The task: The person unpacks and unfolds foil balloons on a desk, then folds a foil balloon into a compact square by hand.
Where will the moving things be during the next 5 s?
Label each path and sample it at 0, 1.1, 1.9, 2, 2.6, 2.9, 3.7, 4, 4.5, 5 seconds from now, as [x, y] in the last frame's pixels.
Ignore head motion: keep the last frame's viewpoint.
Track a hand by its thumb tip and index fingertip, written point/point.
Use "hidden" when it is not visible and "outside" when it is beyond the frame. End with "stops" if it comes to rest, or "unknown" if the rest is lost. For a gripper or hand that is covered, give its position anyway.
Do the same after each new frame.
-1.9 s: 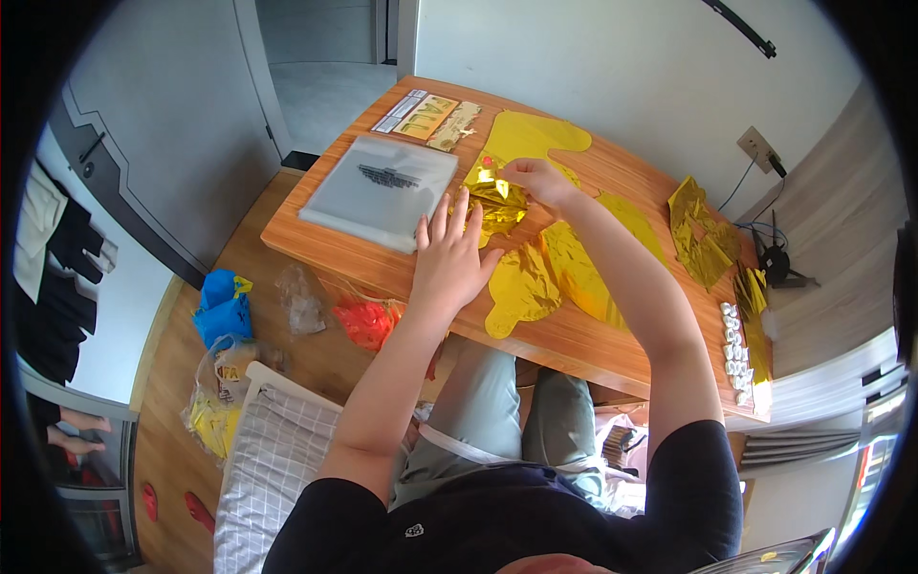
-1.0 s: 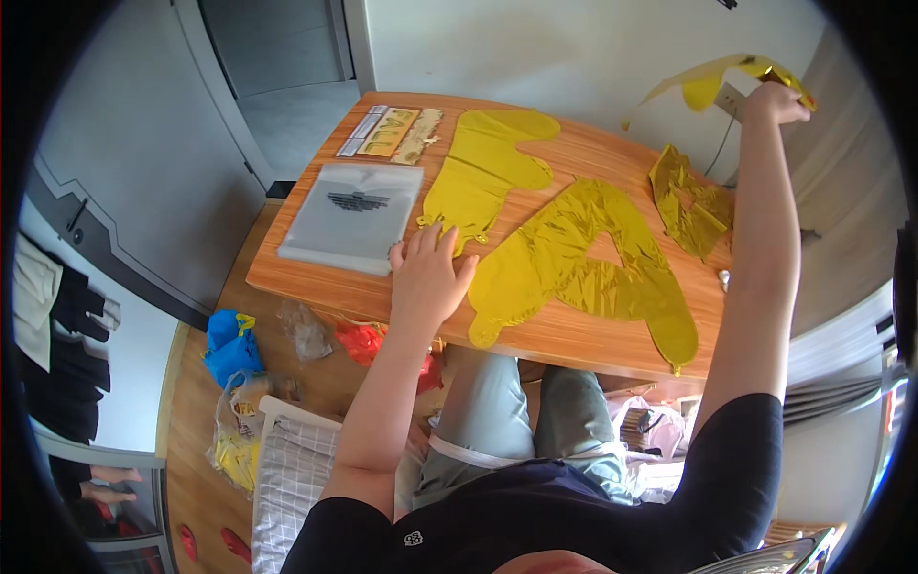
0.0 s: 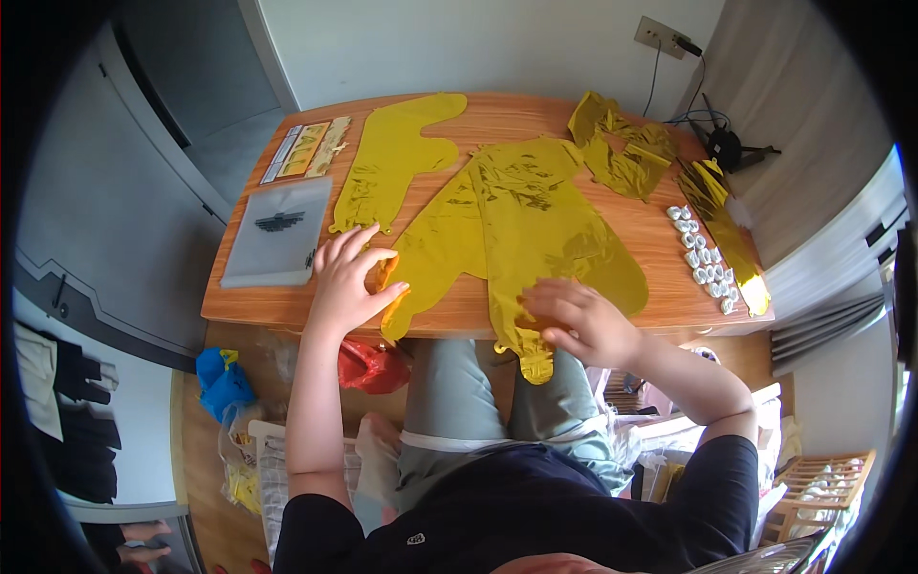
gold foil letter F balloon: [528, 251] [537, 219] stops
gold foil letter L balloon: [724, 230] [724, 230] [743, 241] stops
left hand: [401, 285]/[391, 254] [389, 263]/[387, 228] [743, 295]/[748, 280] [740, 295]/[744, 280] [741, 276]/[743, 271] [748, 272]/[744, 268] [729, 283]/[733, 278] [732, 285]/[733, 278] [737, 287]/[727, 277] [746, 281]/[738, 275]
right hand: [545, 348]/[528, 316] [725, 256]/[725, 244] [745, 292]/[744, 292] [745, 290]/[743, 291] [748, 280]/[743, 285] [741, 305]/[745, 300] [742, 302]/[743, 296] [744, 300]/[745, 296] [748, 281]/[746, 288] [754, 289]/[756, 285]

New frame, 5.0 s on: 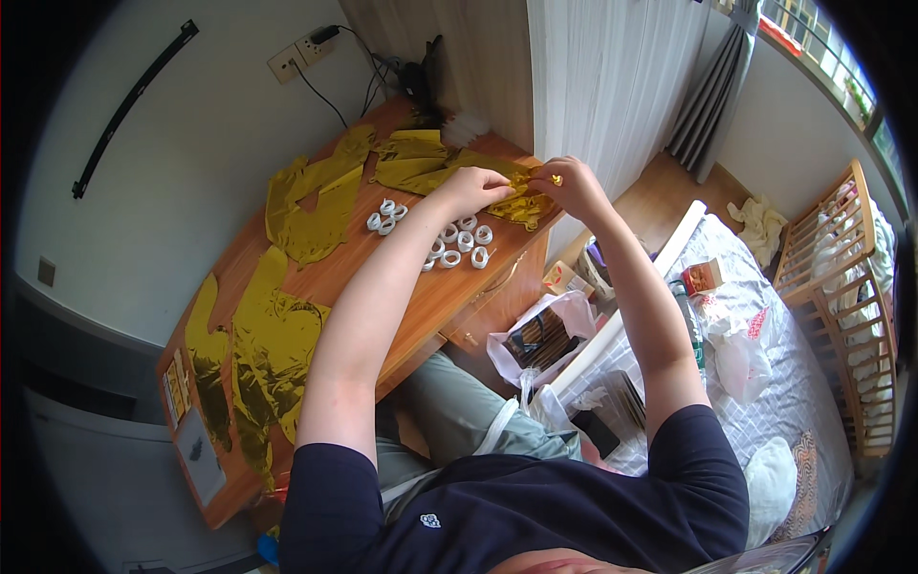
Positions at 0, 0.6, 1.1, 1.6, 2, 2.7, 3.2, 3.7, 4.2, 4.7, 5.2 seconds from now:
gold foil letter L balloon: [459, 165] [453, 170] [490, 143] [486, 142] [425, 45] [472, 256] [359, 411] [287, 345] [308, 343] [299, 340] [299, 337]
left hand: [513, 192]/[507, 190] [526, 200]/[524, 176] [498, 186]/[484, 160] [495, 191]/[486, 189] [499, 197]/[495, 190] [404, 179]/[482, 162] [333, 472]/[327, 420] [234, 364]/[222, 336] [285, 353]/[260, 327] [282, 351]/[257, 319] [284, 351]/[260, 313]
right hand: [535, 186]/[536, 178] [519, 163]/[516, 154] [479, 109]/[476, 103] [484, 109]/[482, 100] outside [567, 453]/[544, 464] [508, 347]/[388, 337] [267, 268]/[272, 245] [319, 321]/[309, 302] [330, 339]/[323, 329] [332, 338]/[323, 329]

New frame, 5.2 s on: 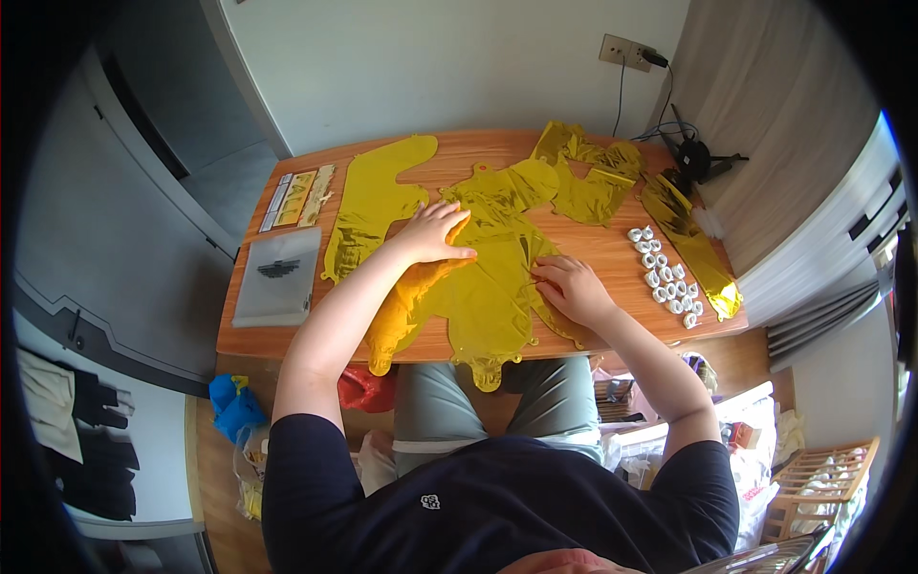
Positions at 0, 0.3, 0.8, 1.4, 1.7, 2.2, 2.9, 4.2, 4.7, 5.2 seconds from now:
gold foil letter L balloon: [493, 258] [495, 259] [481, 270] [483, 271] [481, 269] [477, 270] [483, 272] [485, 273] [501, 271] [497, 272]
left hand: [474, 259]/[465, 208] [467, 260]/[457, 208] [440, 278]/[427, 234] [455, 281]/[448, 229] [453, 281]/[443, 229] [435, 250]/[420, 215] [452, 265]/[447, 216] [457, 275]/[449, 221] unknown
right hand: [544, 286]/[537, 272] [543, 287]/[537, 272] [534, 303]/[530, 282] [537, 305]/[532, 283] unknown

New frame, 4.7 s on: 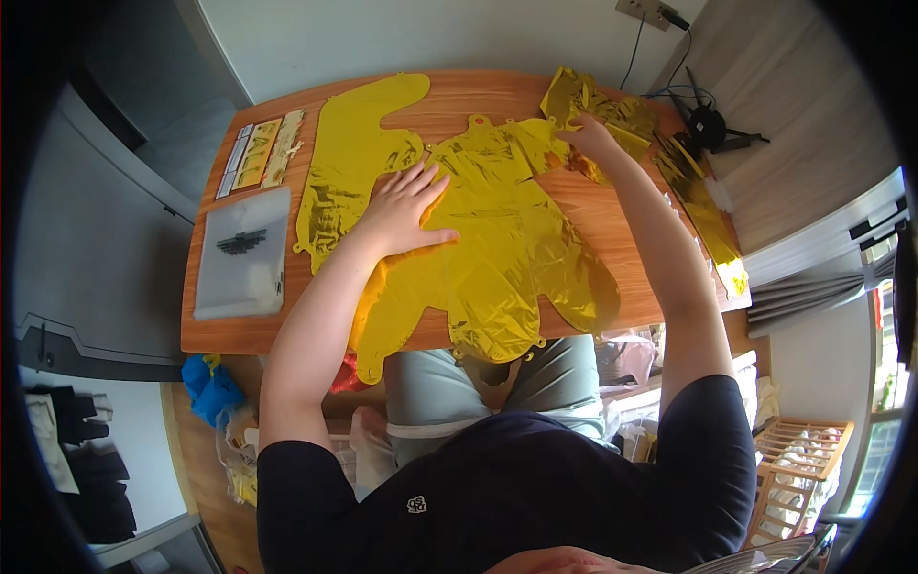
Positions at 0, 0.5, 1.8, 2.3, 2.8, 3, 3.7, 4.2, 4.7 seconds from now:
gold foil letter L balloon: [493, 230] [491, 231] [483, 244] [485, 245] [482, 246] [490, 243] [485, 240] [514, 223] [523, 232]
gold foil letter A balloon: [413, 280] [413, 280] [413, 280] [413, 280] [413, 280] [413, 280] [392, 297] [410, 290] [416, 279]
right hand: [555, 130]/[568, 127] [534, 125]/[547, 132] [476, 144]/[475, 138] [473, 153]/[479, 127] [466, 155]/[474, 126] [476, 137]/[486, 113] [594, 265]/[603, 258] [565, 200]/[557, 200] [537, 221]/[531, 205]

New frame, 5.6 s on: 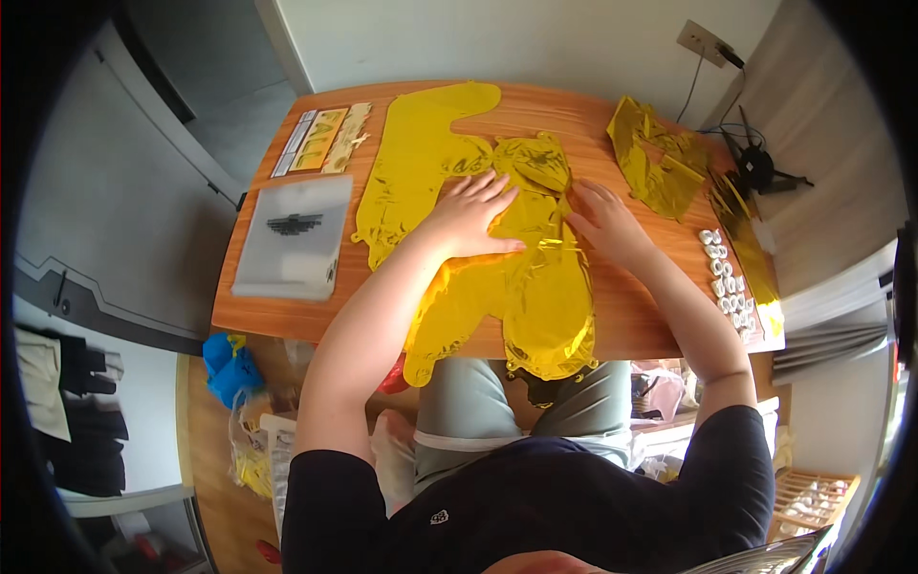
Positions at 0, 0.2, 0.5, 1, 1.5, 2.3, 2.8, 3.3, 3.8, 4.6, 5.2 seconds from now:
gold foil letter L balloon: [542, 258] [539, 260] [539, 263] [537, 269] [535, 274] [525, 268] [535, 267] [529, 264] [519, 275] [530, 275] [515, 274]
gold foil letter A balloon: [470, 287] [468, 287] [465, 289] [466, 289] [464, 290] [466, 273] [498, 271] [498, 267] [486, 266] [415, 290] [457, 278]
right hand: [571, 219]/[576, 188] [562, 219]/[567, 187] [557, 223]/[562, 183] [536, 230]/[552, 179] [531, 232]/[553, 179] [524, 231]/[548, 177] [542, 213]/[553, 170] [539, 218]/[553, 173] [528, 223]/[547, 175] [534, 224]/[552, 176] [522, 232]/[543, 180]

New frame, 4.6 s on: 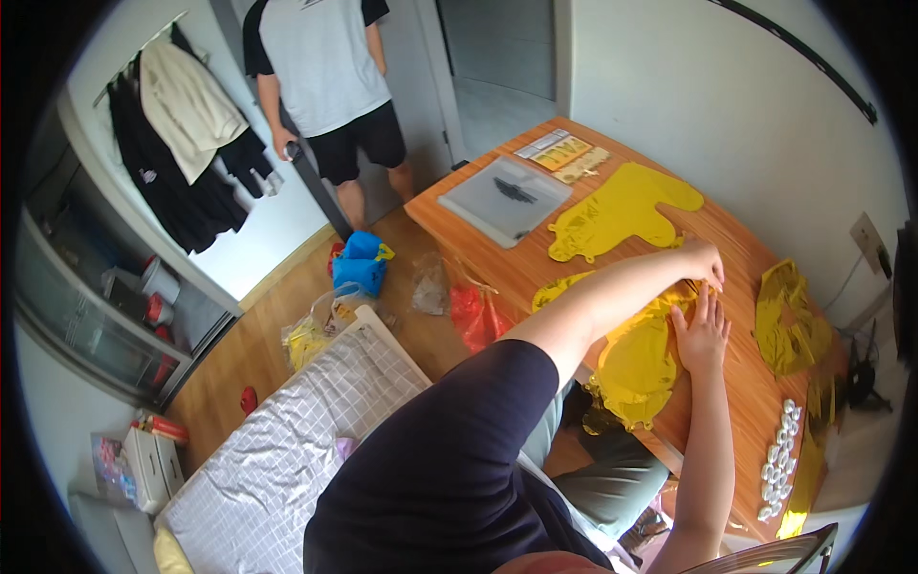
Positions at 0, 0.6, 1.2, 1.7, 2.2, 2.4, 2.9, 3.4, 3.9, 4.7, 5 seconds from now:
gold foil letter L balloon: [645, 352] [637, 336] [641, 336] [644, 336] [647, 333] [645, 335] [643, 337] [642, 338] [667, 297] [642, 339] [652, 341]
gold foil letter A balloon: [562, 294] [596, 304] [601, 303] [605, 303] [588, 309] [589, 309] [587, 307] [587, 308] [622, 275] [635, 276] [633, 286]
left hand: [719, 292]/[719, 282] [702, 258]/[705, 256] [568, 201]/[575, 190] [609, 293]/[627, 275] [630, 311]/[656, 272] [631, 317]/[660, 277] unknown

